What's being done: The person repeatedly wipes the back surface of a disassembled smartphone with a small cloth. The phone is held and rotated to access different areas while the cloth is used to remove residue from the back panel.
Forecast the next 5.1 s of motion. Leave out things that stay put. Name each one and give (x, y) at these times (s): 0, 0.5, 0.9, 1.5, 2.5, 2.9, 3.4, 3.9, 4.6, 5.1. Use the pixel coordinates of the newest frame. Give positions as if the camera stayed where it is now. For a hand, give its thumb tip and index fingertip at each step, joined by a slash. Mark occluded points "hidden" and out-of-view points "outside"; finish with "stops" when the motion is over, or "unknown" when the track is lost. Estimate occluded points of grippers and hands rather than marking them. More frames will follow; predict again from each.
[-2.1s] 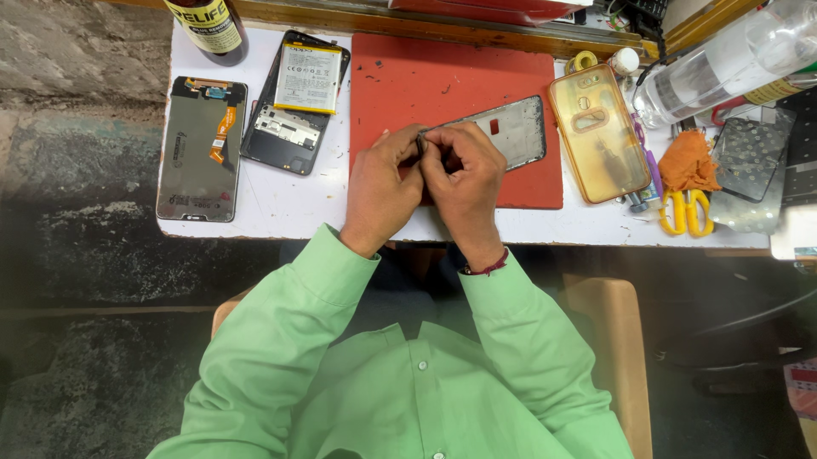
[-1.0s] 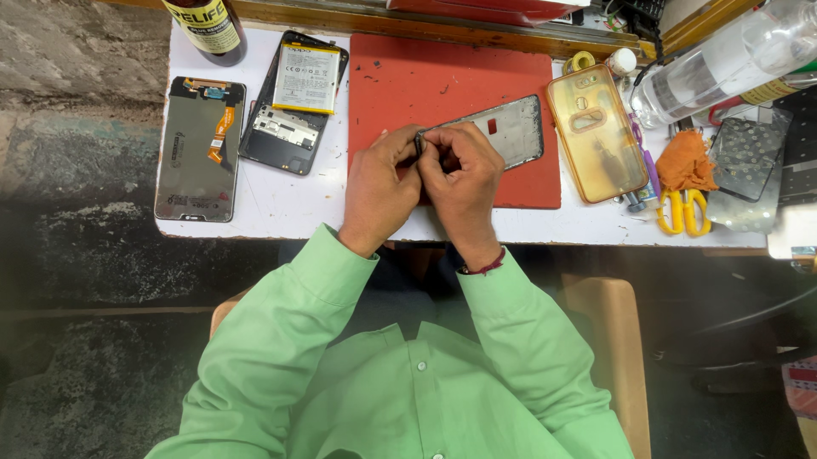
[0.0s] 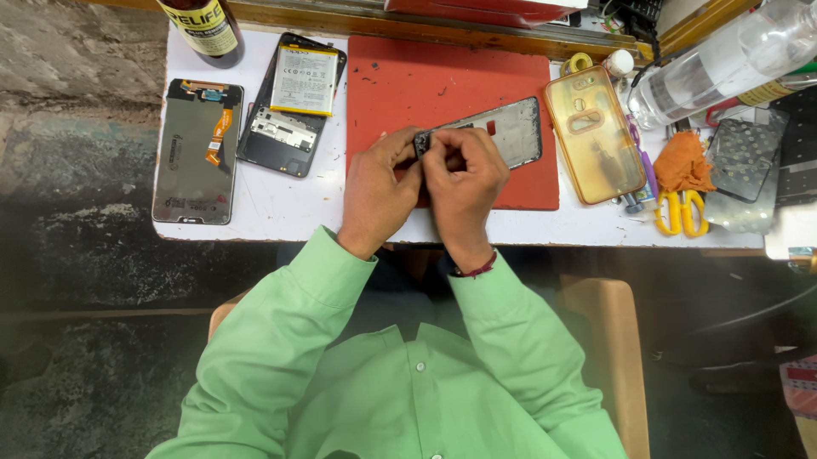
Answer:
silver and black smartphone frame: (479, 143) (481, 142) (479, 143) (486, 148) (489, 146) (496, 148) (508, 149) (488, 128) (508, 159) (489, 155)
left hand: (423, 159)/(428, 138) (420, 163)/(429, 138) (421, 161)/(425, 131) (434, 152)/(423, 115) (424, 133)/(429, 124) (430, 135)/(435, 127) (437, 139)/(441, 128) (419, 122)/(419, 105) (407, 107)/(397, 99) (414, 129)/(414, 128)
right hand: (440, 140)/(442, 137) (433, 142)/(435, 139) (435, 145)/(435, 142) (531, 125)/(537, 129) (539, 119)/(550, 121) (550, 122)/(561, 126) (562, 130)/(569, 131) (534, 99)/(535, 111) (563, 139)/(574, 141) (542, 135)/(550, 137)

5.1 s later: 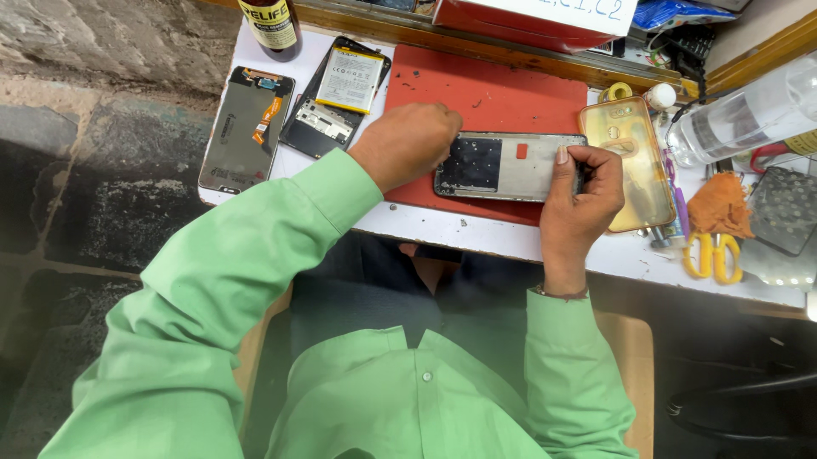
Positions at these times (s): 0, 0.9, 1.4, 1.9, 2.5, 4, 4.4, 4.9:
left hand: (441, 136)/(442, 134) (448, 143)/(447, 142) (461, 147)/(458, 146) (458, 142)/(456, 137) (461, 138)/(447, 121) (445, 139)/(446, 135) (445, 138)/(445, 136) (440, 131)/(443, 128)

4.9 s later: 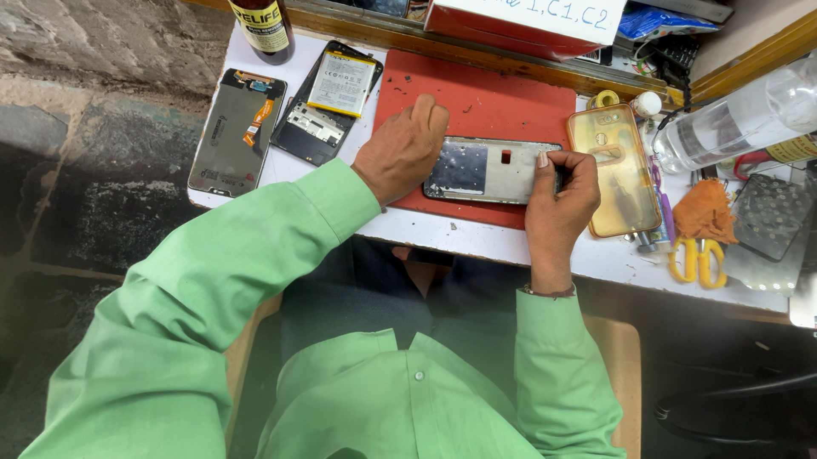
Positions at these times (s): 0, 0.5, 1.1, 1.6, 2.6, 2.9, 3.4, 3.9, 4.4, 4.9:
silver and black smartphone frame: (494, 171) (493, 171) (478, 174) (473, 171) (475, 164) stops
left hand: (429, 132)/(432, 129) (429, 121)/(416, 118) (453, 208)/(421, 146) (418, 208)/(412, 156) (414, 201)/(413, 147) (424, 216)/(412, 153) (435, 216)/(412, 155) (443, 219)/(413, 153) (442, 220)/(414, 153) (430, 216)/(413, 151)
right hand: (544, 156)/(549, 161) (544, 156)/(549, 161) (517, 161)/(522, 159) (428, 171)/(431, 166) (435, 167)/(438, 162) (439, 159)/(440, 157) (455, 152)/(455, 148) (512, 143)/(514, 139) (475, 139)/(475, 135) (435, 171)/(429, 163)

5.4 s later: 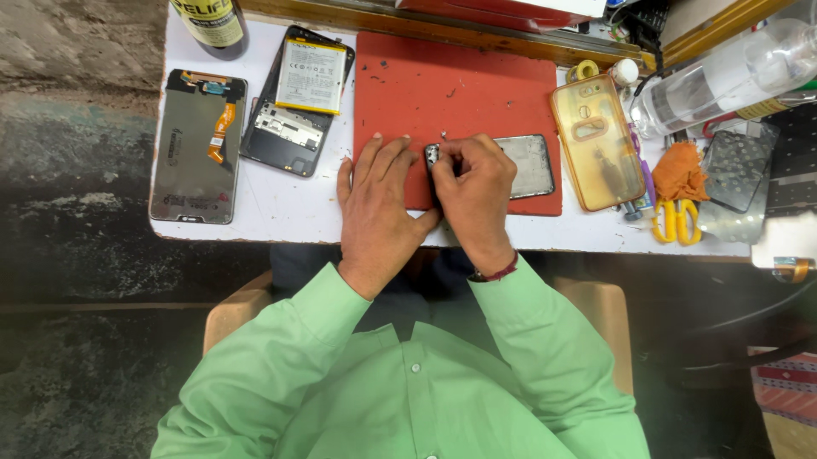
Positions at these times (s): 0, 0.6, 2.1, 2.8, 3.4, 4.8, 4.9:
left hand: (436, 215)/(414, 155) (433, 144)/(432, 145) (420, 134)/(410, 122) (427, 143)/(430, 137) (431, 143)/(429, 137) (425, 94)/(406, 100) (436, 161)/(410, 126)
right hand: (441, 153)/(444, 148) (510, 156)/(511, 153) stops

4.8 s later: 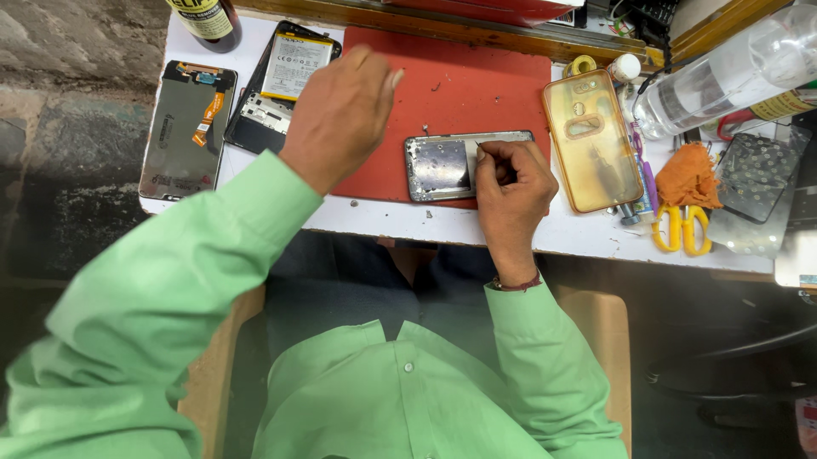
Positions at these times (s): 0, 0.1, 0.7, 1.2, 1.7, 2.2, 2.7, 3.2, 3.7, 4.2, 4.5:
silver and black smartphone frame: (468, 166) (469, 167) (474, 147) (466, 136) stops
left hand: (397, 84)/(379, 91) (410, 152)/(385, 117) (419, 142)/(416, 116) (405, 150)/(420, 123) (408, 147)/(425, 123) stops
right hand: (486, 151)/(484, 149) (486, 150)/(486, 148) (451, 147)/(455, 146) (414, 138)/(418, 131) (415, 138)/(418, 131) (412, 136)/(415, 131) stops

